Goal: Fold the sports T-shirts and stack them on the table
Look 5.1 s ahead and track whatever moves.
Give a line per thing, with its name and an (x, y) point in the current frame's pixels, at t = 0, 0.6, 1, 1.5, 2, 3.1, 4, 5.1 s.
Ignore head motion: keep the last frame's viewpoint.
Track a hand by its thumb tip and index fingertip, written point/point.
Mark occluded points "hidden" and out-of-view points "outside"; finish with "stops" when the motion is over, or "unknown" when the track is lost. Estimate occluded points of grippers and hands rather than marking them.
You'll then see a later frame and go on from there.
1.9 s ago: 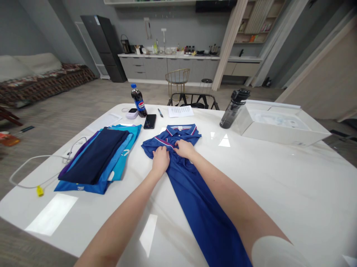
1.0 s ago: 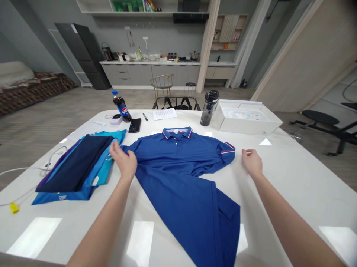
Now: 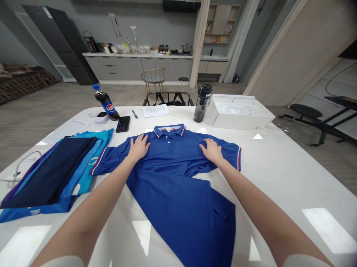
royal blue polo shirt with striped trim: (173, 178) (178, 175) (178, 171) (183, 174) (181, 172) (185, 204) (180, 189) (182, 181)
left hand: (149, 142)/(147, 135) (159, 126)/(160, 126) (138, 139)/(131, 133) (175, 163)/(177, 155) (196, 199)/(204, 189) outside (157, 160)/(154, 149) (164, 122)/(161, 118)
right hand: (203, 143)/(205, 139) (212, 129)/(213, 129) (220, 138)/(225, 135) (204, 156)/(205, 155) (223, 211)/(216, 194) unknown

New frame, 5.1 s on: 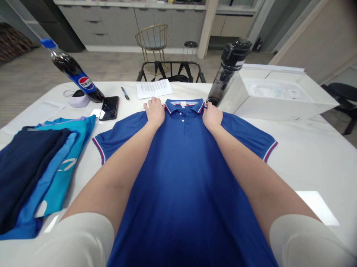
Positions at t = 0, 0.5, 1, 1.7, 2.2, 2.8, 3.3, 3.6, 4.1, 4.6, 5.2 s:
royal blue polo shirt with striped trim: (187, 182) (187, 182) (187, 182) (187, 182) (187, 182) (187, 182) (187, 182) (187, 182) (194, 177) (188, 181) (178, 175)
left hand: (165, 107)/(160, 102) (158, 131)/(150, 121) (159, 133)/(151, 123) (203, 172)/(200, 154) (210, 223)/(212, 194) (180, 164)/(176, 147) (199, 144)/(200, 144) (223, 116)/(223, 116) (221, 113)/(221, 113) unknown
right hand: (205, 109)/(206, 106) (229, 137)/(235, 129) (234, 141)/(240, 131) (226, 158)/(224, 144) (218, 210)/(215, 183) (199, 173)/(200, 155) (249, 163)/(244, 160) (271, 138)/(274, 135) (275, 135)/(278, 142) (198, 98)/(198, 109) (211, 113)/(210, 115)

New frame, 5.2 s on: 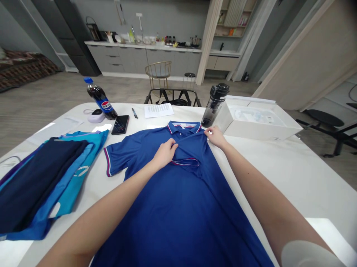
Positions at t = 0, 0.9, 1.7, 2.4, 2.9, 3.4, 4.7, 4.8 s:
royal blue polo shirt with striped trim: (176, 189) (175, 192) (172, 207) (173, 222) (164, 207) (166, 208) (170, 194) (171, 193)
left hand: (177, 144)/(177, 146) (180, 154)/(176, 143) (190, 169)/(192, 164) (198, 191)/(200, 188) outside outside (126, 148)/(123, 144) (117, 149)/(115, 145)
right hand: (204, 131)/(204, 133) (193, 148)/(195, 139) (220, 216)/(225, 212) outside outside outside (172, 153)/(174, 151) (158, 144)/(158, 142)

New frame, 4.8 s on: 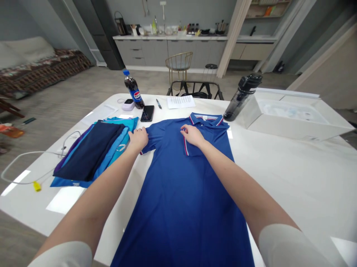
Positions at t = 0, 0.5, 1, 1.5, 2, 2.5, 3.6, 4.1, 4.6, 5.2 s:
royal blue polo shirt with striped trim: (189, 178) (186, 173) (196, 178) (198, 175) (203, 174) (200, 179) (199, 183) (203, 192) (203, 210) (206, 204)
left hand: (146, 133)/(144, 130) (142, 132)/(140, 134) (211, 125)/(211, 125) (192, 127)/(192, 124) (193, 115)/(191, 114) (201, 147)/(198, 137) (193, 166)/(194, 160) (157, 231)/(152, 226) outside (167, 259)/(183, 264)
right hand: (182, 132)/(181, 130) (167, 122)/(166, 121) (201, 115)/(201, 116) (218, 146)/(220, 147) (227, 123)/(226, 123) (211, 150)/(212, 141) (205, 182)/(207, 169) (184, 201)/(175, 191) (201, 212)/(195, 207) (214, 253)/(207, 243)

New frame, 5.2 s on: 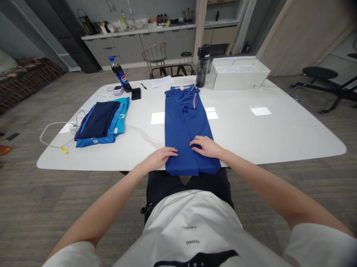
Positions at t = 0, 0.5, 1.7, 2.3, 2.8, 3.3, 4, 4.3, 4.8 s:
royal blue polo shirt with striped trim: (187, 130) (188, 129) (186, 114) (185, 113) (185, 96) (185, 104) stops
left hand: (168, 156)/(178, 157) (168, 164)/(173, 166) (171, 108)/(167, 111) (170, 105)/(170, 109) (170, 73)/(170, 74) (169, 83)/(166, 78) (181, 97)/(179, 94) (182, 102)/(178, 100) (183, 115)/(180, 108)
right hand: (194, 147)/(190, 147) (216, 158)/(216, 162) (202, 104)/(205, 110) (198, 106)/(201, 107) (200, 73)/(200, 75) (197, 80)/(199, 79) (185, 94)/(188, 91) (185, 101)/(187, 98) (190, 114)/(194, 108)

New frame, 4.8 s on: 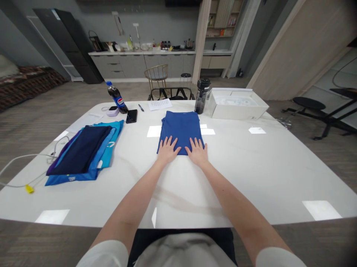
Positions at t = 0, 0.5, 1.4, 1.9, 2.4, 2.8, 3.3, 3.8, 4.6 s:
royal blue polo shirt with striped trim: (181, 133) (182, 134) (179, 162) (182, 162) (251, 161) (278, 164) (256, 159) stops
dark navy T-shirt: (82, 148) (82, 148) (82, 148) (82, 148) (82, 148) (82, 148) (82, 148) (85, 145) (130, 155)
left hand: (180, 147)/(177, 138) (157, 155)/(161, 153) (157, 168)/(157, 159) (173, 158)/(172, 150) (242, 163)/(240, 155) (252, 181)/(256, 174) (172, 178)/(177, 176) (83, 145)/(80, 144) (122, 149)/(114, 145)
right hand: (187, 147)/(191, 138) (204, 156)/(202, 154) (199, 157)/(202, 156) (200, 149)/(202, 151) (266, 147)/(266, 149) (286, 149)/(293, 145) (194, 178)/(191, 177) (119, 164)/(117, 163) (157, 163)/(154, 159)

